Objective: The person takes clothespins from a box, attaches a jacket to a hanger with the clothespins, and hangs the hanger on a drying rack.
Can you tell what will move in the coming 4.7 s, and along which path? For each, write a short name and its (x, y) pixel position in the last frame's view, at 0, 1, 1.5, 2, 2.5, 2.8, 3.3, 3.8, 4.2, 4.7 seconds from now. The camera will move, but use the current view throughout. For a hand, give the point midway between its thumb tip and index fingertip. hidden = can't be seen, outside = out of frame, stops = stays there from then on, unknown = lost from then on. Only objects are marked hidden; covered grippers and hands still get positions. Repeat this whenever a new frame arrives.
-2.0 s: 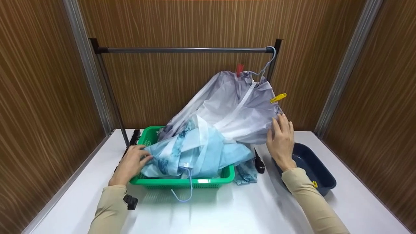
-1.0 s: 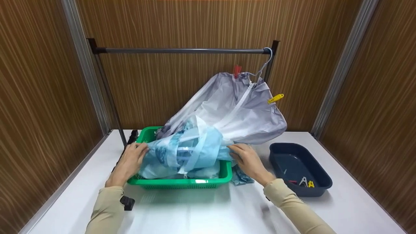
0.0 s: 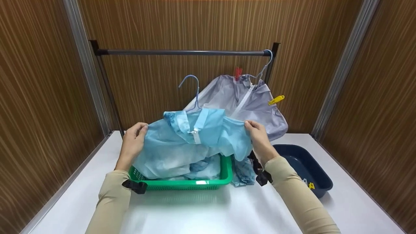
light blue wire hanger: (197, 105) (194, 105) (195, 102) (199, 107) (198, 108) (205, 102) (206, 107) (203, 108) (202, 108) (195, 108)
right hand: (247, 123) (263, 114) (242, 121) (247, 121) (247, 125) (252, 124) (253, 125) (251, 126) (249, 126) (264, 122)

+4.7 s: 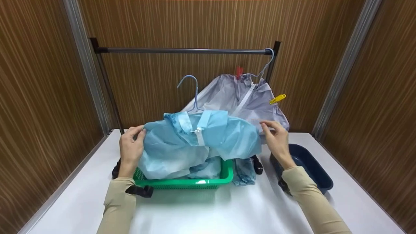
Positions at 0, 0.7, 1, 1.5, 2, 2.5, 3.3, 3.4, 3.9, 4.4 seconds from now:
teal clothespin: hidden (286, 172) (286, 172) (288, 173) (289, 173) (283, 158) (257, 144) (254, 141) (229, 123) (219, 115)
right hand: (265, 122) (280, 148) (286, 163) (292, 171) (292, 172) (289, 153) (264, 139) (260, 137) (237, 121) (225, 111)

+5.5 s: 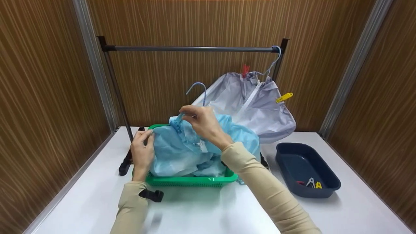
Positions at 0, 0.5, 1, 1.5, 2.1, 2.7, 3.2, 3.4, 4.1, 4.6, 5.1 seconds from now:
light blue wire hanger: (204, 107) (205, 112) (206, 113) (206, 113) (202, 112) (199, 110) (198, 110) stops
teal clothespin: (180, 118) (174, 122) (173, 124) (173, 122) (170, 122) (167, 121) (166, 121) (166, 120) stops
left hand: (157, 130) (159, 131) (160, 131) (160, 130) (158, 131) (155, 131) (153, 131) (153, 131) (151, 130) stops
right hand: (185, 113) (177, 116) (176, 120) (176, 119) (189, 125) (231, 123) (256, 133) (266, 137) (290, 158) (311, 166) (311, 178)

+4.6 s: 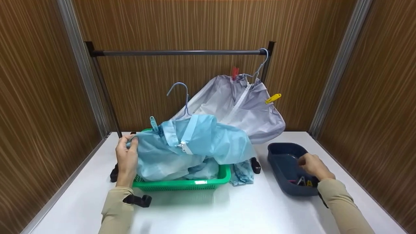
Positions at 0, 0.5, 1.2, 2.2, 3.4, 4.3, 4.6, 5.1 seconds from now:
gray clothespin: (302, 181) hidden hidden (296, 176) (268, 153) (235, 129) (226, 118) (212, 114)
right hand: (302, 165) (302, 176) (301, 177) (303, 175) (270, 144) (243, 124) (233, 112) (216, 108)

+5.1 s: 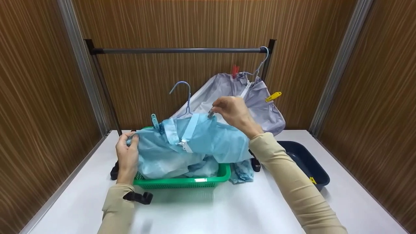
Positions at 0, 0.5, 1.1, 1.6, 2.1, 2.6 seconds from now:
right hand: (216, 107) (219, 112) (221, 112) (226, 118) (236, 125) unknown

